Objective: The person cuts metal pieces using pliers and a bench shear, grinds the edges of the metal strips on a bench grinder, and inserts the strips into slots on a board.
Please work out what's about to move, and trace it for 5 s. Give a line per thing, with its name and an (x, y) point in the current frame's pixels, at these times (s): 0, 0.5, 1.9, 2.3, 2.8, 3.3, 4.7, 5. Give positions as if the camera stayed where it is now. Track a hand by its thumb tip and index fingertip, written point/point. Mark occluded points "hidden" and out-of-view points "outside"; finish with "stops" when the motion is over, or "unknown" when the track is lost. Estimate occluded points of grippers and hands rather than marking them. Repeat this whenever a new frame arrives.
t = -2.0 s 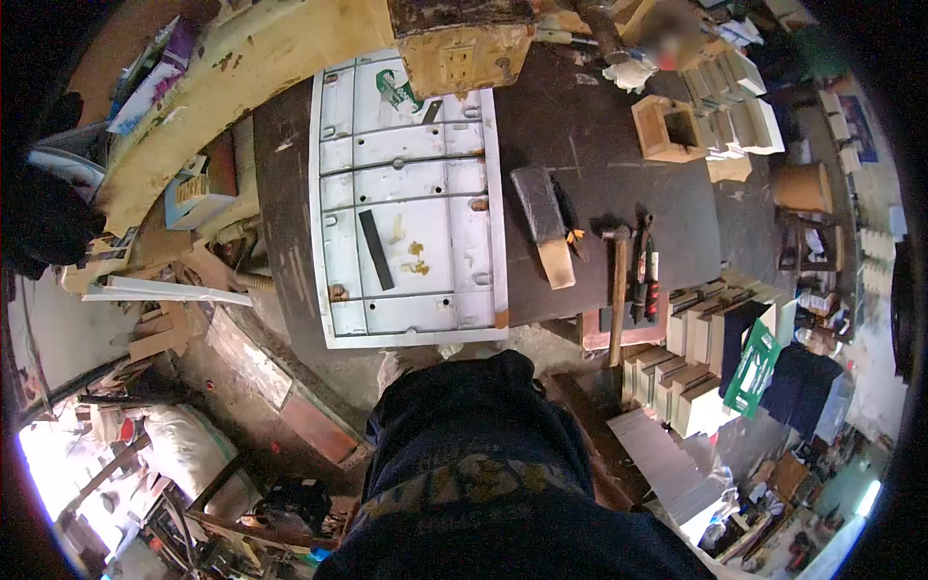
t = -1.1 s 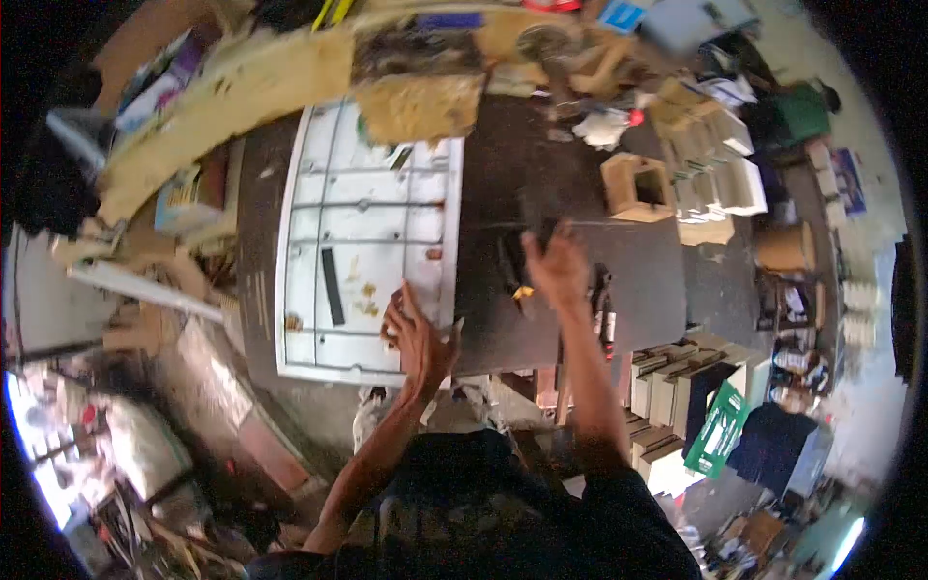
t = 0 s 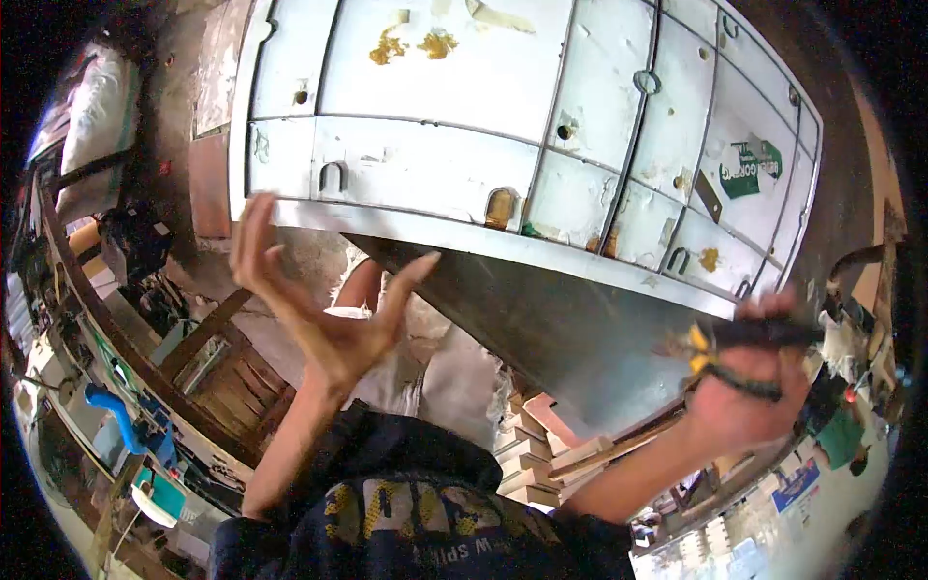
white slotted die board: (558, 101) (526, 110) (528, 109) (532, 100) (557, 118) (558, 124) (625, 118) (625, 118)
small yellow and black cutting pliers: (732, 355) (588, 164) (638, 116) (710, 100) (660, 405) (705, 376) stops
large pincers with red and black wrapped handles: (663, 460) (663, 460) (663, 460) (663, 460) (663, 460) (663, 460) (642, 461) (712, 444)
left hand: (415, 256)/(284, 190) (356, 228)/(229, 156) (368, 228)/(240, 154) (366, 232)/(231, 155) (371, 240)/(240, 154) (252, 238)/(250, 184) (665, 257)/(746, 270) (597, 171)/(690, 139)
right hand: (792, 374)/(799, 303) (724, 71)/outside (772, 65)/outside unknown

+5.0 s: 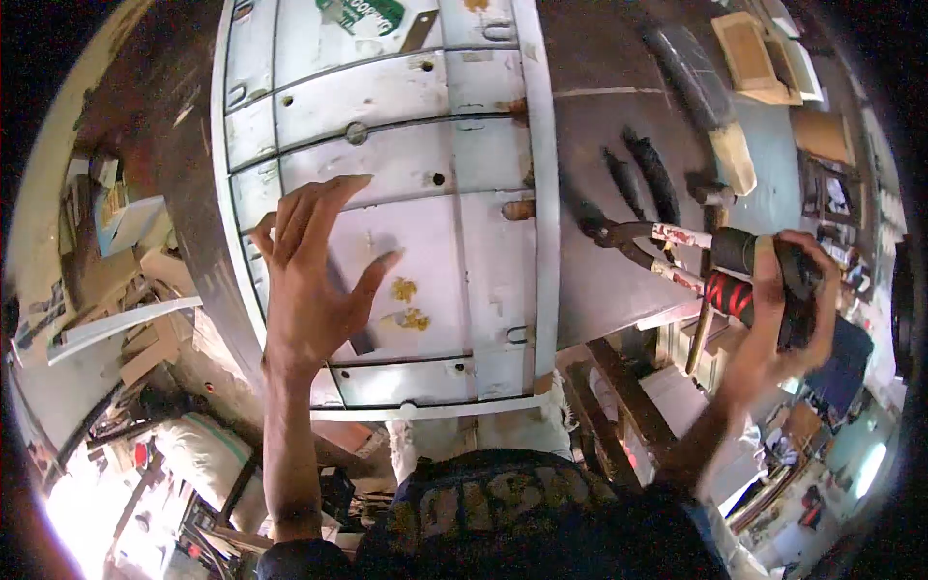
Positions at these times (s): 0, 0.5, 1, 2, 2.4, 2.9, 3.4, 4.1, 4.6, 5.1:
large pincers with red and black wrapped handles: (693, 261) (614, 186) (450, 201) (587, 144) (524, 179) (570, 135) (420, 165) (599, 108) (495, 51) (824, 468)
left hand: (383, 255)/(368, 177) (397, 285)/(357, 181) (387, 284)/(349, 181) (394, 282)/(356, 172) (391, 279)/(348, 168) (366, 280)/(347, 165) (370, 272)/(353, 158) (375, 269)/(362, 156) (362, 241)/(371, 150) (402, 281)/(368, 144)
right hand: (763, 253)/(784, 233) (817, 200)/(771, 106) (489, 161)/(461, 88) (709, 67)/outside (566, 149)/(572, 148) (689, 147)/outside (488, 209)/(497, 77) (824, 255)/(755, 18) (786, 379)/outside unknown

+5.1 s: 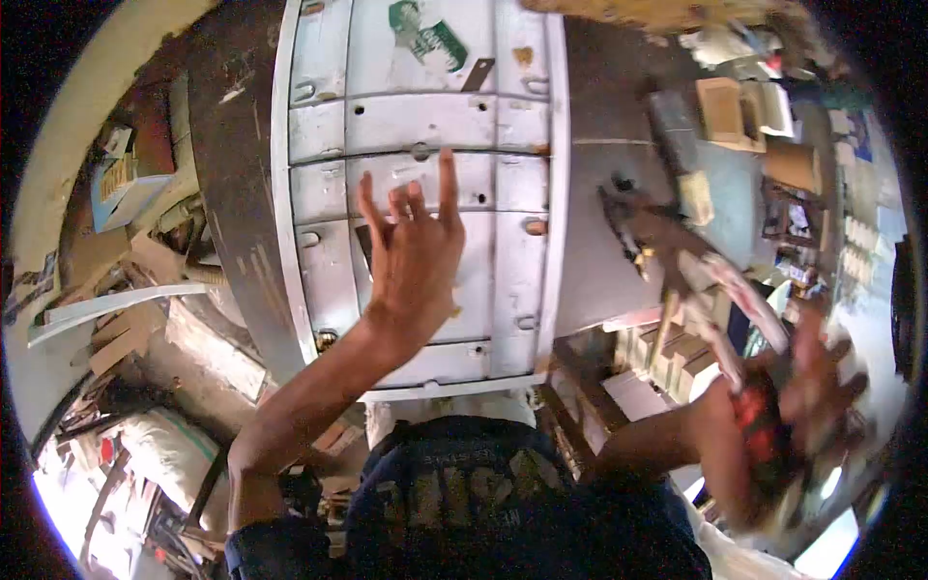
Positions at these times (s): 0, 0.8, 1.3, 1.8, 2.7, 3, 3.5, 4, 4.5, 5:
large pincers with red and black wrapped handles: (725, 326) hidden hidden hidden hidden hidden (644, 218) stops
long dark metal strip: (365, 249) (365, 249) (365, 249) (365, 249) (381, 241) (400, 243) (429, 542) (475, 398) (298, 276) (314, 284)
short metal strip: hidden (500, 553) outside outside (442, 558) hidden hidden hidden hidden hidden
left hand: (445, 273)/(446, 164) (451, 565)/(449, 578) outside outside (441, 554)/(443, 555) (412, 578)/outside (424, 578)/(404, 566) (462, 456)/(453, 438) (287, 298)/(278, 295) (307, 310)/(298, 302)
right hand: (788, 440)/(808, 363) (648, 176)/(648, 174) (604, 538)/(598, 553) outside (401, 295)/(345, 220) (379, 255)/(367, 214) outside/(422, 577) (532, 381)/(512, 383) (592, 240)/(586, 246) (552, 217)/(552, 205)

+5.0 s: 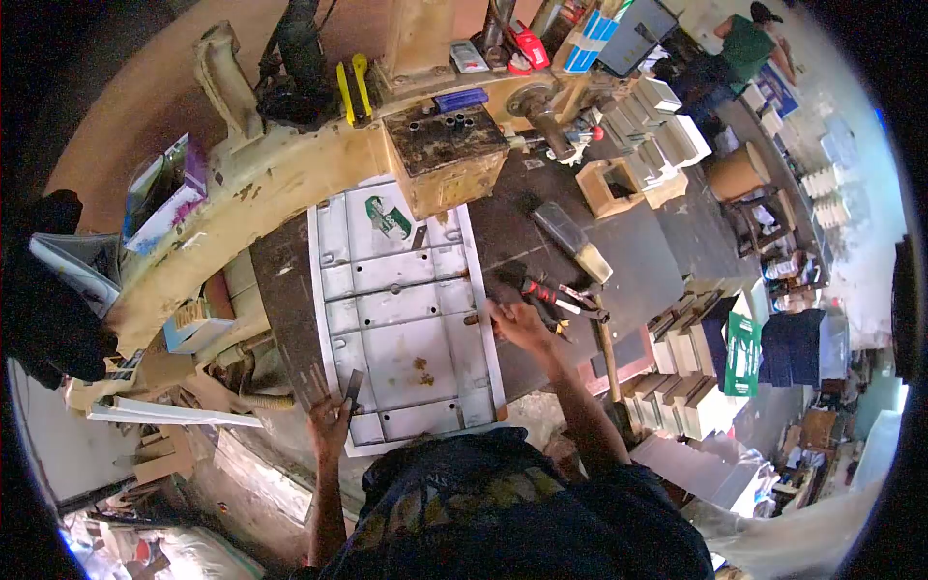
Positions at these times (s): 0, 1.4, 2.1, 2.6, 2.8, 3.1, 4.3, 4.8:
long dark metal strip: (351, 394) (371, 401) (370, 400) (341, 403) (332, 404) (324, 401) (451, 301) (456, 302)
left hand: (348, 407)/(341, 403) (371, 406)/(362, 405) (367, 406)/(360, 406) (335, 402)/(334, 403) (330, 405)/(331, 406) (325, 409)/(326, 408) (435, 306)/(439, 300) (441, 306)/(446, 301)
right hand: (490, 318)/(492, 311) (615, 160)/(611, 158) (650, 47)/(649, 48) (537, 235)/(540, 227) (474, 271)/(473, 262) (414, 223)/(408, 207) (441, 224)/(440, 213) (447, 209)/(442, 196)

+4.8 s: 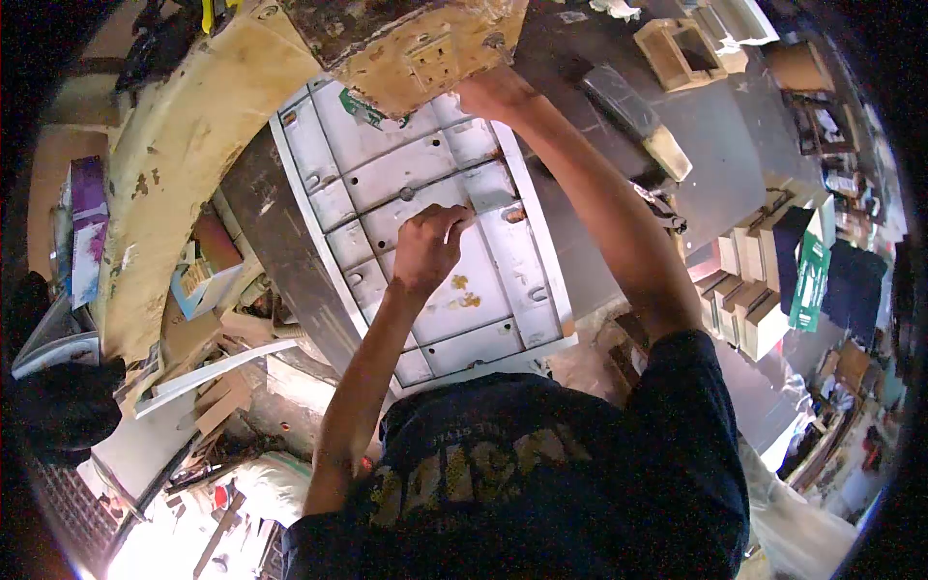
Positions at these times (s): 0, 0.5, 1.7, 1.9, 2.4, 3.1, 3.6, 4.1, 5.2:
long dark metal strip: (483, 212) (485, 212) (489, 211) (489, 210) (489, 211) (480, 232) (476, 224) (473, 224) (366, 445)
small angled metal blade: hidden hidden (507, 219) (507, 220) (508, 219) (529, 213) (508, 216) (486, 219) hidden
left hand: (462, 221)/(468, 214) (464, 220)/(467, 214) (460, 218)/(467, 211) (464, 220)/(465, 215) (458, 221)/(465, 215) (461, 245)/(460, 241) (450, 232)/(449, 232) (450, 230)/(449, 231) (346, 459)/(350, 460)
right hand: (454, 86)/(442, 69) (405, 108)/(379, 88) (510, 218)/(511, 220) (511, 215)/(512, 216) (513, 214)/(511, 217) (528, 220)/(532, 220) (554, 238)/(557, 224) (491, 228)/(491, 217) (411, 443)/(402, 402)

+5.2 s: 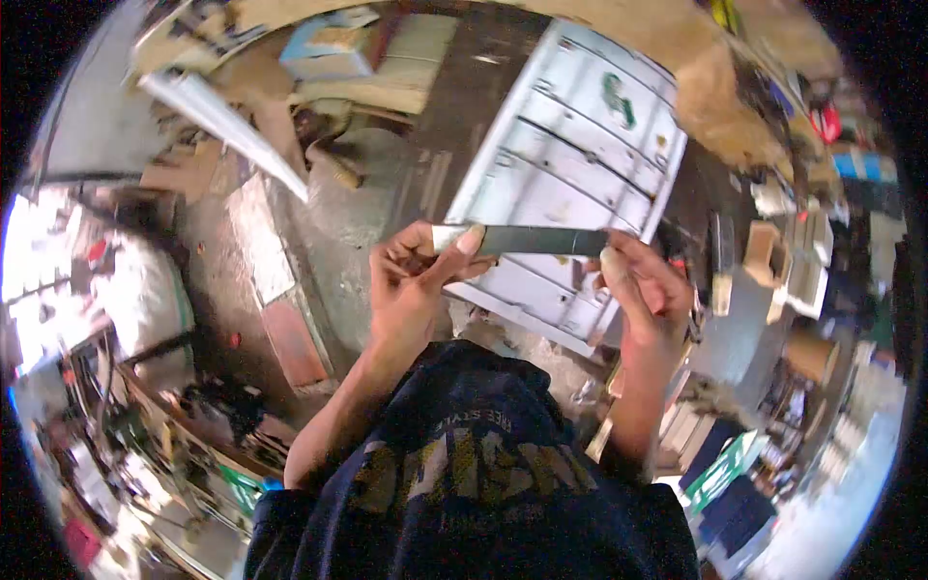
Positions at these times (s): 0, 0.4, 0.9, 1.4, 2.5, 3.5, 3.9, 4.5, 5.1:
long dark metal strip: (522, 241) (177, 375) (146, 421) (200, 498) (206, 489) (203, 496) (202, 497) (205, 490) (209, 489)
bench shear steel lever: hidden hidden hidden (171, 499) (170, 524) (189, 490) (180, 489) stops
flat wooden stick: hidden hidden (169, 439) (169, 439) (169, 439) (169, 439) (169, 440) (160, 459) (168, 462)
left hand: (465, 239)/(463, 246) (172, 393)/(177, 385) (158, 437)/(160, 433) (205, 503)/(210, 503) (205, 490)/(210, 493) (201, 495)/(208, 499) (200, 500)/(207, 498) (207, 496)/(217, 500) (210, 495)/(221, 499)
right hand: (596, 265)/(605, 235) (175, 343)/(177, 333) (122, 398)/(127, 396) (131, 415)/(133, 414) (144, 531)/(143, 523) (166, 480)/(165, 471) (168, 442)/(157, 430) (149, 459)/(142, 447) (157, 460)/(150, 451)

